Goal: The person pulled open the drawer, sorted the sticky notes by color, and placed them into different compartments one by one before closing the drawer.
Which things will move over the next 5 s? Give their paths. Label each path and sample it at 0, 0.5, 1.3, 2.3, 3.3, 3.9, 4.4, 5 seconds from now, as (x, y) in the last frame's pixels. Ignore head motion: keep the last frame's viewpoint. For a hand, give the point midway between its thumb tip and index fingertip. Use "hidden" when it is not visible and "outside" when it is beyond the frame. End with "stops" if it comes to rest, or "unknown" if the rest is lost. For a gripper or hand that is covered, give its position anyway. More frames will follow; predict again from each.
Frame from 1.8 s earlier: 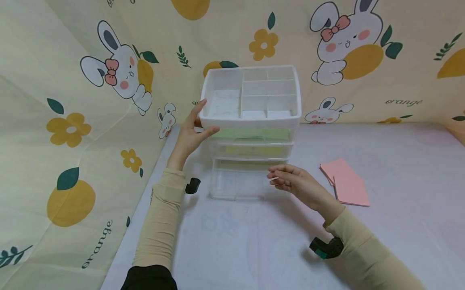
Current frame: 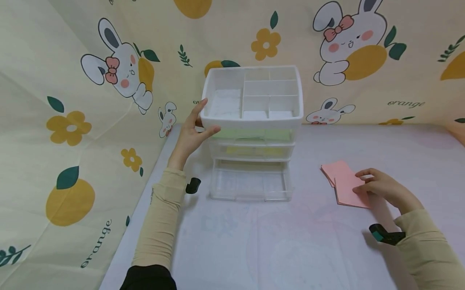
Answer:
pink sticky note: (352, 193) (354, 189) (348, 175) (296, 159) (243, 175) (230, 182) stops
right hand: (358, 182) (367, 179) (364, 165) (316, 149) (258, 164) (243, 170) (242, 176) (244, 175)

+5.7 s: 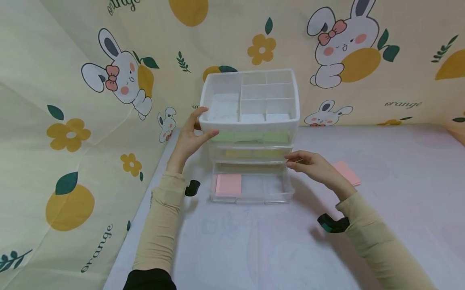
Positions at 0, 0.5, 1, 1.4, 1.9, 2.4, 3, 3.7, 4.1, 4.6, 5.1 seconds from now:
pink sticky note: (346, 172) (346, 172) (337, 175) (338, 175) (341, 176) (344, 177) (345, 174) (344, 180) (344, 174) (324, 166) (293, 163)
right hand: (290, 161) (327, 158) (343, 171) (349, 171) (353, 165) (358, 165) (358, 162) (357, 168) (357, 161) (338, 152) (308, 149)

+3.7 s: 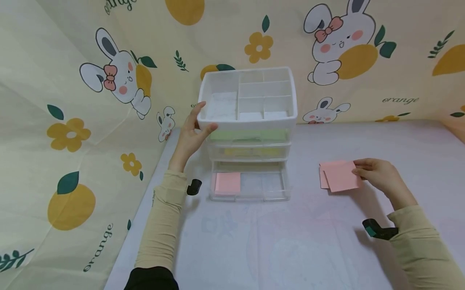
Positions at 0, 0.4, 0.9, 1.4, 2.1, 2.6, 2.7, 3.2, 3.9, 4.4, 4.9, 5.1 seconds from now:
pink sticky note: (341, 176) (341, 171) (321, 162) (291, 160) (263, 172) (255, 179) (254, 179) stops
right hand: (355, 165) (355, 157) (336, 148) (306, 146) (277, 161) (269, 169) (268, 170) (268, 171) (281, 163) (318, 157) (337, 164) (341, 169)

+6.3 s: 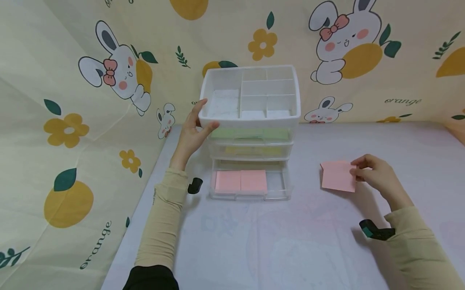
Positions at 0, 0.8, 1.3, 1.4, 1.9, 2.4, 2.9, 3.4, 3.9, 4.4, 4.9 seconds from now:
pink sticky note: (339, 177) (318, 163) (287, 160) (281, 162) (272, 173) (272, 178) stops
pink sticky note: (347, 171) (347, 171) (347, 171) (347, 171) (347, 171) (347, 171) (347, 171) (347, 171) (347, 171) (337, 170) (338, 171)
right hand: (353, 166) (334, 150) (304, 151) (298, 153) (286, 163) (284, 167) (285, 167) (300, 160) (337, 162) (349, 166) (350, 170)

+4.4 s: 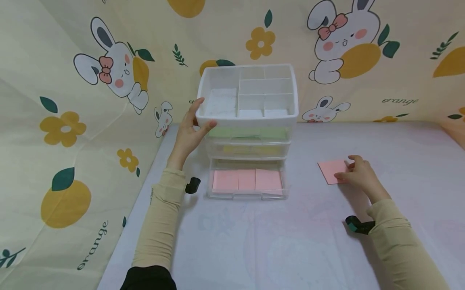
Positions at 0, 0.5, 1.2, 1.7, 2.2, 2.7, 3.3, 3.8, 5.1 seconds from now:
pink sticky note: (334, 172) (336, 172) (338, 170) (341, 171) (335, 165) (317, 161) (269, 163) (250, 175) (250, 176)
right hand: (347, 166) (347, 169) (351, 162) (355, 159) (354, 154) (337, 150) (291, 153) (268, 165) (260, 179)

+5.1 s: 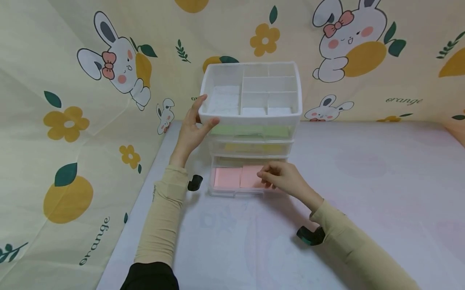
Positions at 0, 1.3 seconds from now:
right hand: (263, 177) (254, 181)

